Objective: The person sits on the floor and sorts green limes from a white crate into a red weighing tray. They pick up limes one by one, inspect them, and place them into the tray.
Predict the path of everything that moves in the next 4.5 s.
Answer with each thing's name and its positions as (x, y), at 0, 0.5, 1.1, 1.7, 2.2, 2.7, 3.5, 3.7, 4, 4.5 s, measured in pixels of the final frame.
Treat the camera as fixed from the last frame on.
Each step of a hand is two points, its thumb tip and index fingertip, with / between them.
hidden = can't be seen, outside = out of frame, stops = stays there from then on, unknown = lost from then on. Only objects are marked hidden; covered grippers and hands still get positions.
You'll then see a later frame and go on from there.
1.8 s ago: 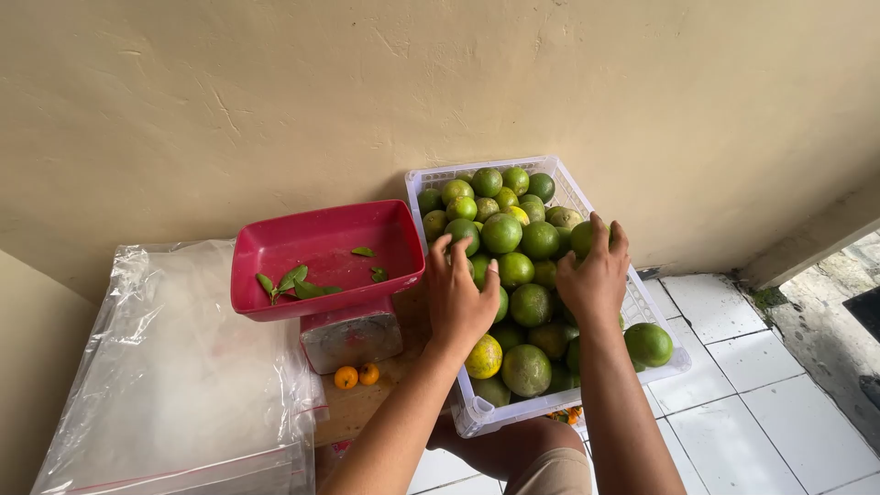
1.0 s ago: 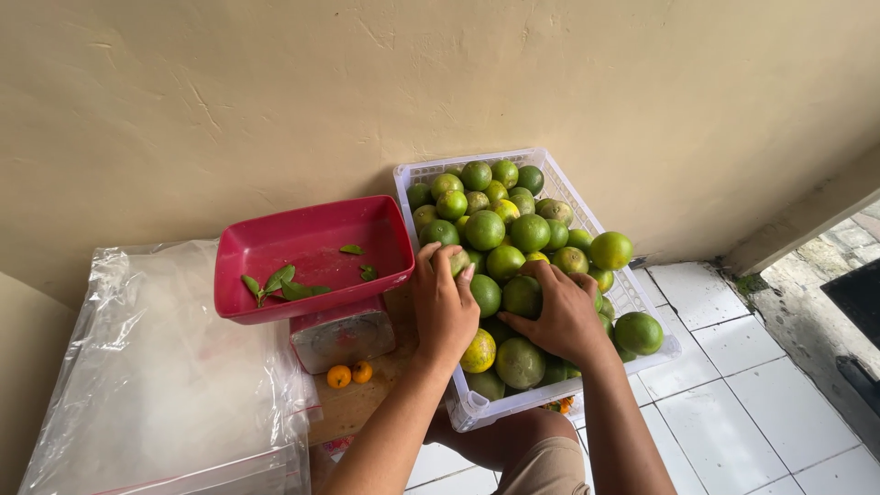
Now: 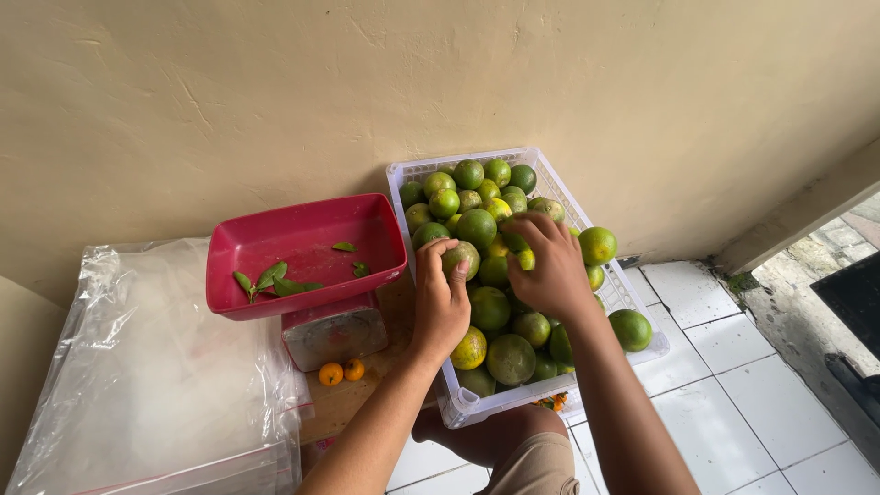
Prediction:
pale yellowish lime: (459, 260) (465, 265) (466, 262) (490, 262) (447, 264) hidden hidden hidden hidden hidden
large green lime: (518, 237) (502, 235) (535, 259) (535, 267) (531, 267) (500, 277) stops
left hand: (462, 258)/(455, 241) (425, 235)/(469, 245) (494, 261)/(464, 239) (497, 265)/(506, 237) (465, 278)/(468, 253) (496, 258)/(497, 255) (480, 261)/(498, 241) (478, 266)/(482, 232) (482, 275)/(480, 248) (474, 257)/(488, 235)
right hand: (510, 262)/(503, 228) (490, 257)/(502, 204) (534, 262)/(541, 225) (543, 261)/(534, 239) (560, 277)/(552, 242) (486, 301)/(513, 253) (508, 291)/(506, 255) (504, 290)/(503, 258) (513, 290)/(513, 268) (488, 300)/(509, 251)

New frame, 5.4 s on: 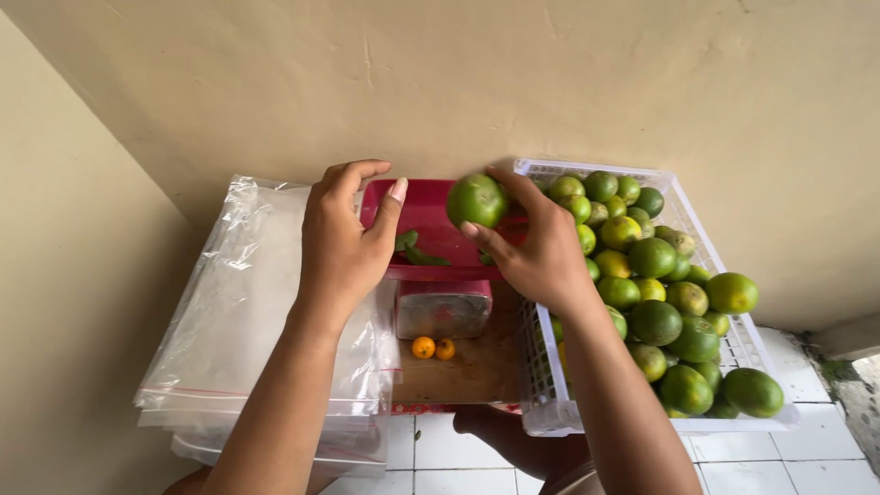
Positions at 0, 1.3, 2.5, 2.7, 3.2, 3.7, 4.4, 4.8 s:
large green lime: (476, 202) (401, 207) (399, 210) (401, 211) (404, 212) (408, 220) stops
left hand: (399, 186)/(386, 169) (372, 217)/(378, 203) (380, 227)/(381, 205) (379, 227)/(383, 207) (384, 231)/(382, 210) (444, 226)/(436, 205) (606, 353)/(605, 308) (641, 321)/(610, 283)
right hand: (464, 231)/(490, 171) (401, 233)/(408, 189) (407, 235)/(400, 189) (407, 232)/(396, 190) (412, 237)/(403, 188) (486, 226)/(493, 191) (631, 340)/(653, 298) (640, 331)/(678, 287)

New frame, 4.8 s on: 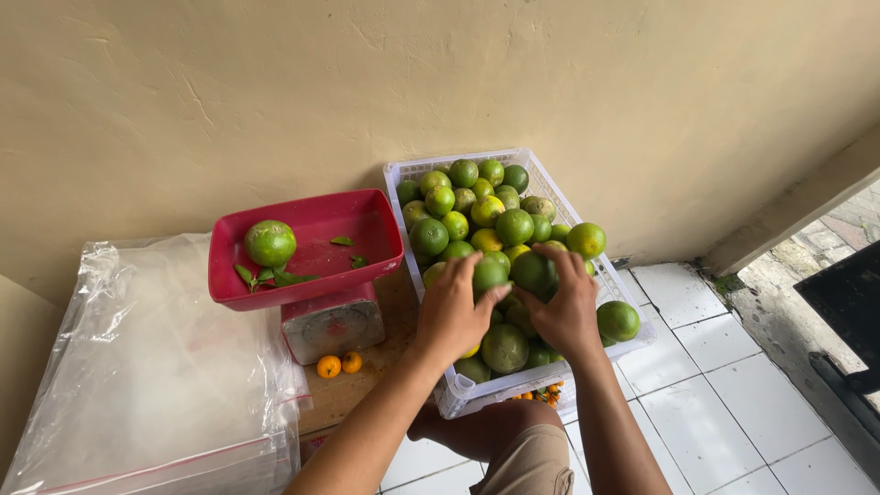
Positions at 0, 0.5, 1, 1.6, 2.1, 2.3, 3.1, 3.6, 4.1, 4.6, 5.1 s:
green lime: (488, 278) (462, 267) (488, 281) (491, 295) (486, 289) stops
dark green lime: (532, 272) (514, 258) (525, 276) stops
smooth green lime: (513, 227) (513, 227) (513, 227) (514, 220) (530, 231) (492, 245) (464, 209) stops
yellow lime: (487, 210) (487, 210) (487, 210) (487, 210) (487, 210) (487, 210) (498, 208) (518, 199) (506, 205) (507, 206) (513, 203)
left hand: (507, 281)/(481, 254) (432, 247)/(465, 251) (487, 270)/(489, 253) (503, 286)/(507, 280) (496, 275)/(490, 254) (495, 243)/(462, 221) (472, 205)/(454, 191) (462, 206)/(453, 196) stops
right hand: (517, 290)/(537, 244) (533, 251)/(519, 230) (518, 284)/(524, 238) (497, 232)/(522, 192) (508, 253)/(539, 197) (485, 273)/(496, 218) (488, 227)/(502, 196) (514, 201)/(538, 172) (484, 234)/(507, 218) (480, 241)/(506, 217) (507, 203)/(529, 192)

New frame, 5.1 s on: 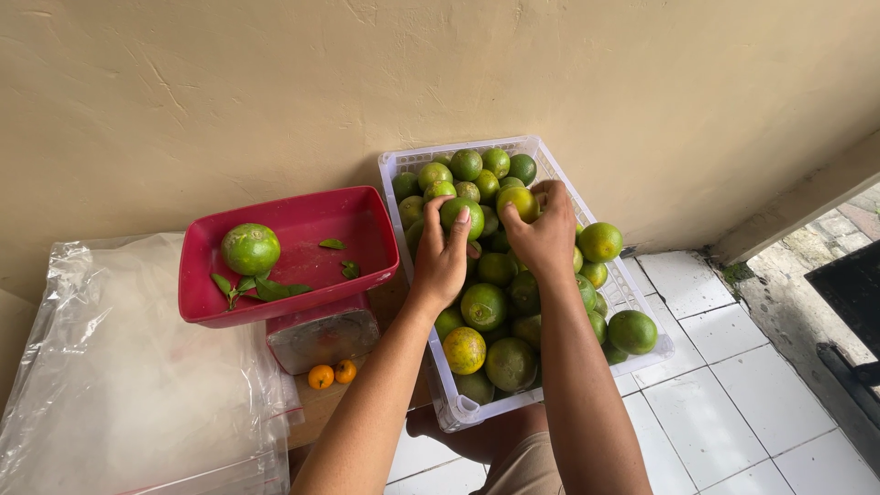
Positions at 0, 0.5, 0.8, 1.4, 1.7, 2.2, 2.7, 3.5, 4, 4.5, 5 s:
yellow lime: (517, 205) (522, 216) (511, 203) (513, 211) (509, 202) (515, 205) (516, 200) (528, 201) (524, 204) (535, 211) (524, 212)
left hand: (461, 211)/(454, 197) (451, 212)/(460, 205) (447, 206)/(463, 207) (449, 212)/(451, 202) (467, 219)/(451, 196) (461, 248)/(485, 206) (480, 247)/(481, 196) (484, 236)/(450, 200) (479, 234)/(447, 202) (469, 233)/(444, 194) (465, 234)/(445, 189)
right hand: (511, 205)/(535, 192) (502, 197)/(506, 198) (488, 216)/(519, 180) (526, 190)/(508, 187) (497, 215)/(513, 182) (504, 223)/(508, 211) (497, 214)/(530, 167) (503, 203)/(539, 177) (499, 217)/(533, 180) (519, 238)/(534, 186) (510, 235)/(524, 188)

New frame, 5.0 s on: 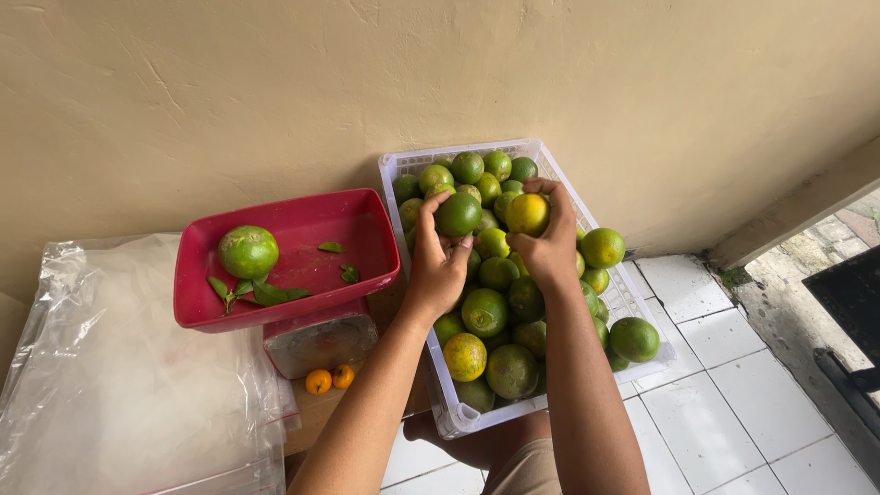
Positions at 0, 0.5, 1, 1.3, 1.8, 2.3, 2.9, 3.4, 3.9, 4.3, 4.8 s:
smooth green lime: (458, 214) (460, 222) (475, 226) (484, 238) (477, 241) stops
yellow lime: (527, 214) (513, 213) (543, 203) (516, 202) (508, 209) (503, 216) (395, 216) (265, 262) (228, 290) stops
left hand: (466, 236)/(447, 190) (469, 221)/(453, 202) (482, 251)/(503, 207) (464, 259)/(489, 199) (500, 233)/(489, 192) (520, 237)/(494, 183) (425, 250)/(383, 190) (233, 262)/(239, 242) (205, 259)/(222, 251) (204, 258)/(222, 248) (191, 254)/(207, 232)
right hand: (511, 238)/(527, 190) (526, 194)/(507, 183) (523, 200)/(553, 181) (489, 216)/(529, 174) (477, 226)/(504, 180) (519, 231)/(504, 181) (411, 209)/(396, 177) (263, 260)/(288, 235) (220, 292)/(257, 248) (222, 292)/(256, 251) (228, 287)/(261, 241)

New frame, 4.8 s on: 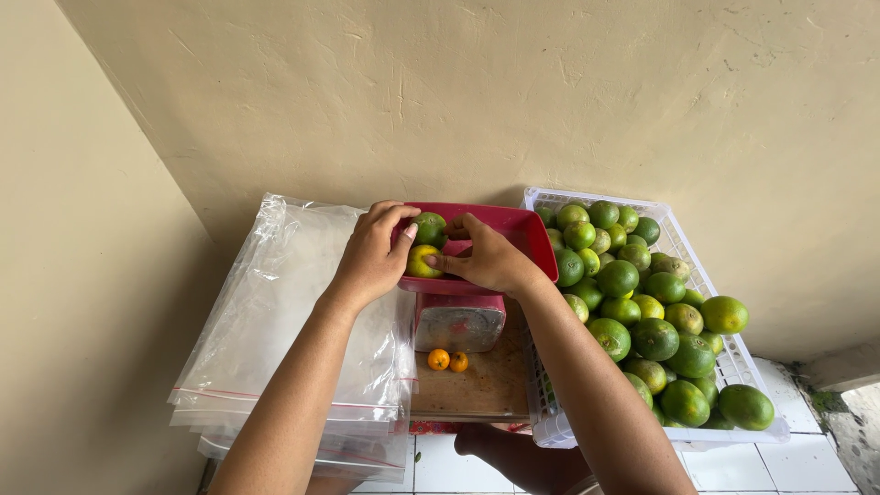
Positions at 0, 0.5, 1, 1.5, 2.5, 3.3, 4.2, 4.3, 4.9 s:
yellow lime: (424, 261) (433, 263) (433, 262) (440, 267) stops
bright green lime: (664, 287) (664, 287) (664, 287) (664, 287) (664, 287) (664, 287) (645, 287) (675, 292) (665, 290)
left hand: (411, 226)/(420, 213) (413, 231)/(419, 220) (413, 234)/(419, 222) (461, 238)/(466, 223) (624, 360)/(622, 327) (618, 306)/(611, 272) (622, 286)/(609, 263) (626, 300)/(610, 267) (632, 309)/(627, 263)
right hand: (427, 258)/(446, 231) (434, 254)/(450, 222) (436, 253)/(450, 225) (472, 244)/(483, 220) (637, 322)/(638, 319) (610, 319)/(622, 303) (665, 287)/(666, 265) (724, 293)/(699, 266) (659, 293)/(689, 270)

